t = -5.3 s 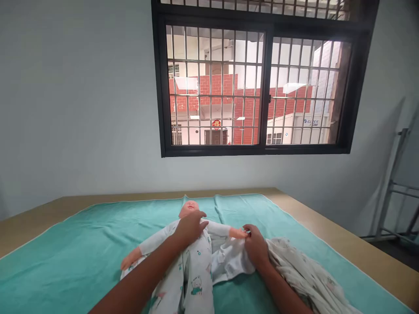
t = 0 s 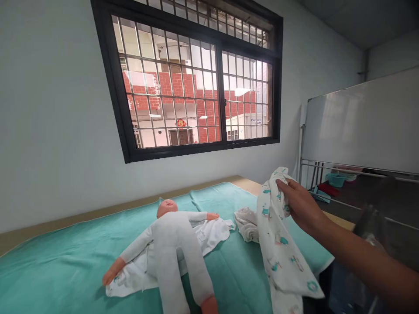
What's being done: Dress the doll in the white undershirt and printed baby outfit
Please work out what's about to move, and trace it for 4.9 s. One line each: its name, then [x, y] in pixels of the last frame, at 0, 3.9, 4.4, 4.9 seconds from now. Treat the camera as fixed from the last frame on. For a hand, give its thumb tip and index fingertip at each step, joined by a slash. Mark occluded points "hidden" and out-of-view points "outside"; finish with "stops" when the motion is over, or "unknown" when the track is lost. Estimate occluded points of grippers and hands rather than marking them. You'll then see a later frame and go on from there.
baby doll with white cloth body: [173, 237] [33, 286] [39, 281] [39, 281]
teal-print baby pants: [280, 244] [225, 258] stops
teal-print baby shirt with white lining: [200, 240] [200, 240] [173, 252] [180, 255]
left hand: [185, 207]/[189, 196] outside [122, 259]/[128, 246] [161, 246]/[170, 243]
right hand: [279, 182]/[275, 185] [88, 308]/[85, 285] [208, 233]/[208, 234] [212, 231]/[208, 223]

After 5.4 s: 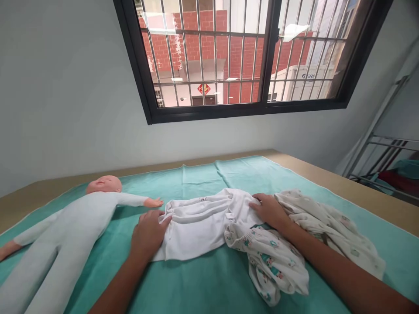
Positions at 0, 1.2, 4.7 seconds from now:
cream printed baby shirt with white lining: [327, 227] [327, 227] [383, 257]
left hand: [168, 214]/[164, 215] [191, 230]/[189, 225] [206, 241]/[207, 206]
right hand: [252, 203]/[252, 199] [256, 249]/[243, 226] unknown

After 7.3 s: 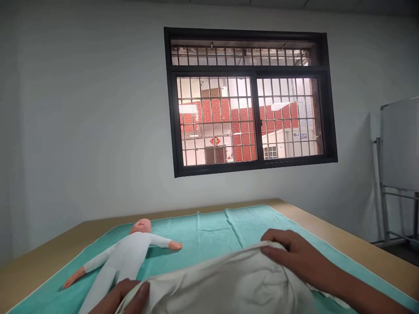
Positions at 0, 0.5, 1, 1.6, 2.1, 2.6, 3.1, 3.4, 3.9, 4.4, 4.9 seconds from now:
cream printed baby shirt with white lining: [226, 286] [235, 308] [219, 272] [215, 268] [207, 256] [215, 257] [214, 260] [216, 264] [216, 267] stops
right hand: [261, 248]/[266, 260] [281, 289]/[284, 286] [249, 244]/[251, 257] [239, 231]/[237, 231] [229, 243]/[233, 247] [251, 266]/[251, 272] [252, 267]/[260, 278] [252, 271]/[259, 282] [223, 250]/[225, 253] [222, 251]/[219, 248] [220, 251]/[220, 244]

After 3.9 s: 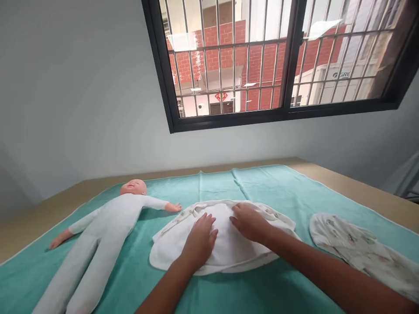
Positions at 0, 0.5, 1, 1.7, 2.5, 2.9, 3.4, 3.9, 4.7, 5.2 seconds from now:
cream printed baby shirt with white lining: [223, 237] [225, 238] [225, 235] [225, 234] [225, 234] [226, 230] [224, 238] [226, 243] [226, 244] [231, 235]
left hand: [218, 230]/[218, 219] [219, 228]/[221, 222] [219, 216]/[218, 208] [220, 216]/[217, 211] [220, 216]/[217, 209] [201, 232]/[204, 235] [195, 271]/[196, 273] [192, 270]/[184, 283] [196, 269]/[180, 286] [81, 243]/[83, 235]
right hand: [232, 219]/[234, 220] [230, 218]/[226, 213] [228, 217]/[228, 209] [227, 211]/[226, 207] [227, 212]/[224, 207] [207, 260]/[217, 256] [270, 272]/[273, 262] [290, 275]/[292, 274] [253, 235]/[247, 218] [195, 233]/[192, 231]

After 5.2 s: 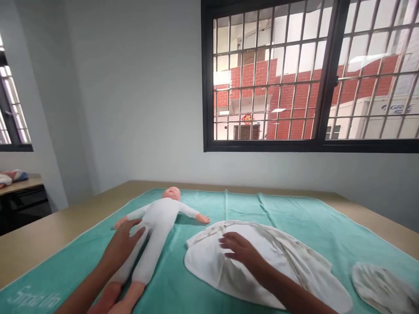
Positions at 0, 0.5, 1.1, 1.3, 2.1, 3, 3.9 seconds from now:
baby doll with white cloth body: [157, 220] [157, 219] [253, 259] [264, 258] [256, 252] [263, 247] [262, 251]
cream printed baby shirt with white lining: [259, 262] [259, 262] [259, 262] [259, 262] [221, 267] [221, 260] [228, 259]
left hand: [144, 227]/[143, 222] [150, 217]/[150, 215] [244, 271]/[228, 252] [257, 269]/[240, 251] [209, 231]/[208, 232] [202, 218]/[198, 224] [222, 230]/[220, 228]
right hand: [228, 242]/[223, 241] [172, 208]/[167, 208] [283, 254]/[260, 253] unknown

